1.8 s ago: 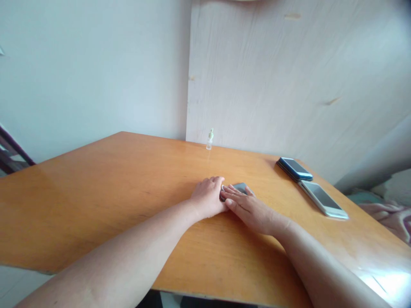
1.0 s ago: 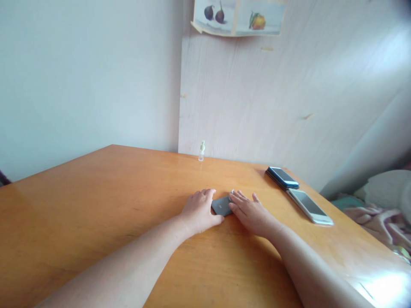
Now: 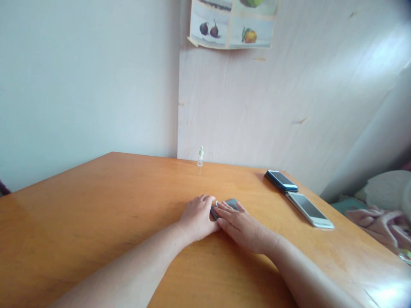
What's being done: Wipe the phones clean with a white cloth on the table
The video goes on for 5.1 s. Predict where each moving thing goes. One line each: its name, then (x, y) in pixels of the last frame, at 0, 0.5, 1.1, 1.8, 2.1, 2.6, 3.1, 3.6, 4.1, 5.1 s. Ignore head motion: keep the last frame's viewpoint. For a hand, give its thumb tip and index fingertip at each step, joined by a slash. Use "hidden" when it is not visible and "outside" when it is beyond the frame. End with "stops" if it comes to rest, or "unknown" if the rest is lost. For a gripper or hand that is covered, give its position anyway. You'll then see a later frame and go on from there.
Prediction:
gray smartphone: (222, 210) (221, 210) (226, 205) stops
small white cloth: (218, 204) (219, 204) (247, 202) (242, 199) (222, 204) (229, 195) (225, 196) (224, 197) (221, 202) (221, 203)
left hand: (219, 220)/(216, 206) (221, 223)/(216, 212) (222, 210)/(218, 210) (220, 209)/(222, 208) (220, 210)/(221, 215) stops
right hand: (222, 220)/(214, 207) (227, 221)/(214, 211) (247, 194)/(244, 200) (240, 190)/(237, 195) (225, 202)/(216, 205) (226, 201)/(219, 203) (224, 204)/(216, 204) (223, 205)/(217, 205) (225, 202)/(220, 204) (226, 203)/(220, 203)

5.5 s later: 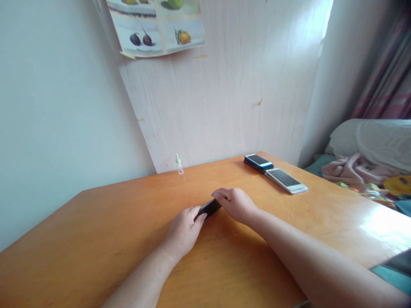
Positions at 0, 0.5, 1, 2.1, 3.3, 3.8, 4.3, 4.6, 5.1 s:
gray smartphone: (209, 208) (211, 207) (210, 206) (209, 207) (211, 207) (214, 207) (215, 208) (216, 211) (217, 211)
small white cloth: (215, 196) (227, 183) (208, 210) (205, 207) (223, 188) (228, 188) (228, 192) (228, 195) (230, 195)
left hand: (205, 214)/(207, 218) (205, 214)/(205, 220) (205, 215)/(210, 217) (205, 215)/(208, 217) (204, 214)/(204, 221) (205, 216)/(207, 218) (205, 219)/(210, 216) (204, 225)/(210, 214) (206, 229)/(211, 215)
right hand: (217, 194)/(215, 200) (229, 178)/(228, 184) (209, 207)/(206, 205) (211, 207)/(202, 201) (223, 186)/(226, 196) (225, 185)/(231, 195) (225, 191)/(230, 196) (226, 195)/(229, 199) (229, 194)/(232, 200)

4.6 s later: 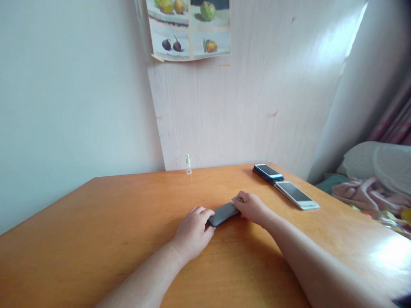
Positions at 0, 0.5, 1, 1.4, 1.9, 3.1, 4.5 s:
small white cloth: (236, 201) (237, 201) (235, 207) (217, 215) (231, 209) (229, 204) (236, 211)
left hand: (210, 227)/(217, 217) (212, 231)/(218, 218) (217, 231)/(217, 217) (217, 229)/(213, 212) (217, 230)/(213, 215) (219, 231)/(211, 205) (220, 231)/(213, 210)
right hand: (234, 200)/(237, 205) (237, 200)/(240, 206) (233, 204)/(234, 208) (221, 225)/(212, 222) (231, 208)/(229, 200) (229, 203)/(229, 207) (239, 211)/(236, 212)

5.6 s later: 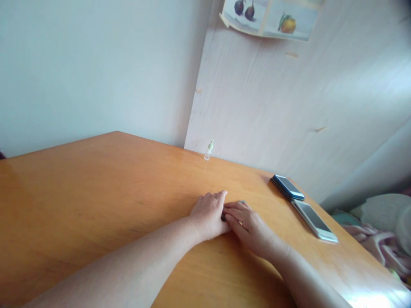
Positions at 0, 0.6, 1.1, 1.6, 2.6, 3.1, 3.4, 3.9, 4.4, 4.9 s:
small white cloth: hidden hidden hidden hidden hidden hidden hidden (256, 228) (240, 222) (233, 225)
right hand: (231, 217)/(220, 217) (239, 208)/(233, 202) (240, 209)/(233, 203) (239, 209)/(233, 204) (232, 220)/(228, 206) (232, 230)/(224, 212) (240, 218)/(238, 212) (243, 222)/(239, 221) (238, 227)/(231, 221) (234, 232)/(226, 223)

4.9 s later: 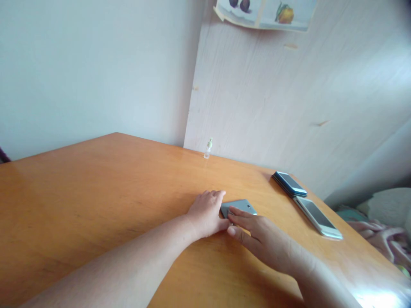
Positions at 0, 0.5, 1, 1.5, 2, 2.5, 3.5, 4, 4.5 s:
right hand: (233, 229)/(225, 221) (230, 230)/(220, 214) (229, 225)/(219, 213) (226, 224)/(217, 213) (224, 217)/(214, 209) (229, 211)/(220, 206) (232, 215)/(226, 205) (232, 216)/(225, 208) (236, 217)/(231, 210)

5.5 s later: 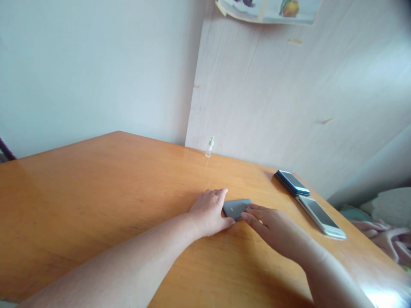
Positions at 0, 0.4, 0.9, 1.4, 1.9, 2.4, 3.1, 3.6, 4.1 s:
small white cloth: (260, 222) (261, 223) (261, 223) (259, 221) (258, 220) (255, 221) (233, 221) hidden hidden
right hand: (244, 216)/(240, 215) (245, 217)/(241, 225) (244, 216)/(241, 225) (243, 215)/(239, 218) (242, 214)/(240, 215) (240, 217)/(237, 215) (230, 229)/(220, 213) (230, 227)/(221, 211) (231, 224)/(222, 208)

